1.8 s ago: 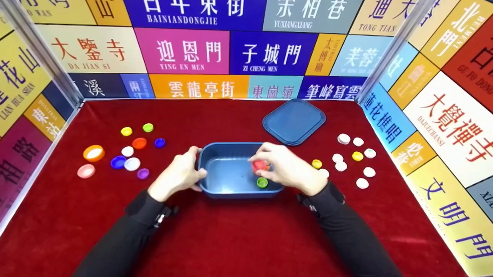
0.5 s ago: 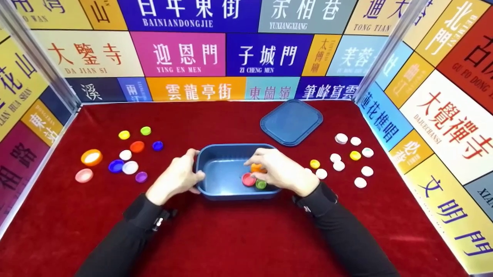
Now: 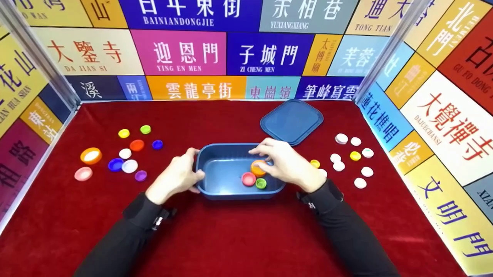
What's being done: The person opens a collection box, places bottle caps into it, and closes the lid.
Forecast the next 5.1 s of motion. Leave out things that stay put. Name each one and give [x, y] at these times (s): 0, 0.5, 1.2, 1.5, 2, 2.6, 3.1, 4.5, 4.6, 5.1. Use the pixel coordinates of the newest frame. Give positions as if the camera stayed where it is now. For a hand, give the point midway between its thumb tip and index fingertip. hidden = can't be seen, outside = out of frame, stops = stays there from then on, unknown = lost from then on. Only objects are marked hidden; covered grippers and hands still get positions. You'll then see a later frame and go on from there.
large white bottle cap: [341, 138] [341, 138] [341, 138] [341, 138] [340, 138] [337, 139] [328, 145] [272, 141] [263, 144] [235, 164]
right hand: [257, 157] [275, 136] [322, 128] [332, 132] [340, 135] [337, 135] [328, 141] [271, 139] [263, 143] [234, 166]

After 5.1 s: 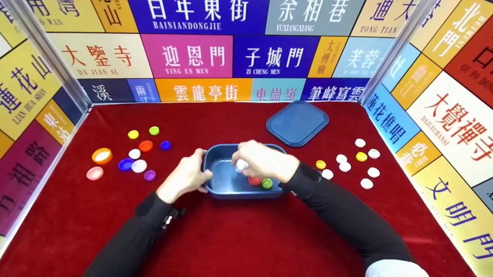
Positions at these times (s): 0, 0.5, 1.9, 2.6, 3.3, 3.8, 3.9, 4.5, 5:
large white bottle cap: [242, 164] [240, 176] stops
small white bottle cap: [360, 143] [360, 143] [360, 143] hidden hidden [348, 142] [347, 142] [339, 138] [322, 130]
right hand: [241, 166] [238, 171] [273, 132] [329, 124] [352, 134] [350, 138] [349, 138] [341, 132] [324, 125]

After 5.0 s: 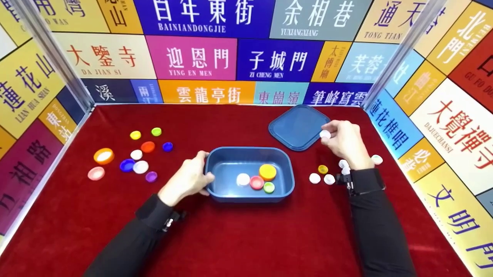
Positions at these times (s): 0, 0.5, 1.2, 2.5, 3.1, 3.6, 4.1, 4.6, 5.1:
small white bottle cap: [325, 135] [300, 140] [260, 173] [249, 190] stops
right hand: [327, 130] [303, 136] [262, 170] [265, 167] [282, 154] [309, 148] [332, 144] [341, 152] [342, 156]

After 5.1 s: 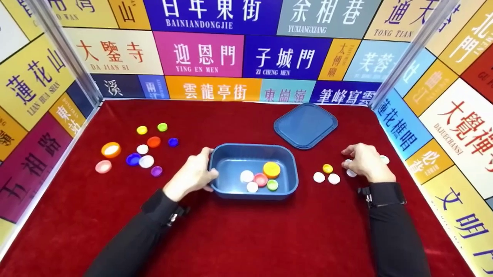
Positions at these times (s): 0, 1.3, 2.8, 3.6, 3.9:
small white bottle cap: [347, 163] [336, 147] [273, 177] [273, 183] [273, 183]
right hand: [347, 155] [334, 141] [272, 176] [275, 166] [277, 162]

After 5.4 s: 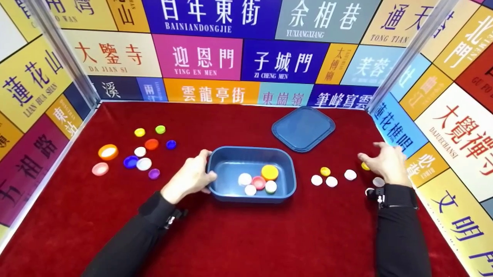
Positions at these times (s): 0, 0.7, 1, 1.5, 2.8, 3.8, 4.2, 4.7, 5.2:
white bottle cap with green print: hidden [379, 161] [378, 162] [377, 160] [337, 139] [268, 151] [256, 161] [256, 169] [256, 168]
right hand: [372, 146] [376, 154] [379, 157] [377, 155] [337, 133] [269, 150] [256, 160] stops

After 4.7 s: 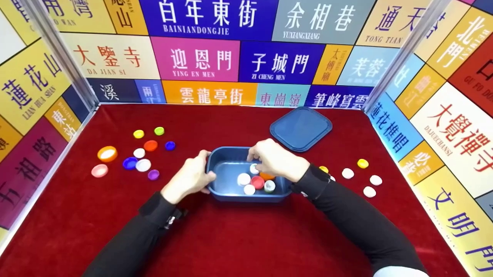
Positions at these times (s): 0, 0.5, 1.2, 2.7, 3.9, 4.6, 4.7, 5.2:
yellow bottle cap: [363, 163] [363, 163] [363, 163] hidden hidden [322, 145] [313, 144] [269, 148]
right hand: [256, 161] [256, 159] [272, 145] [353, 149] [353, 149] [320, 139] [312, 139] [267, 147]

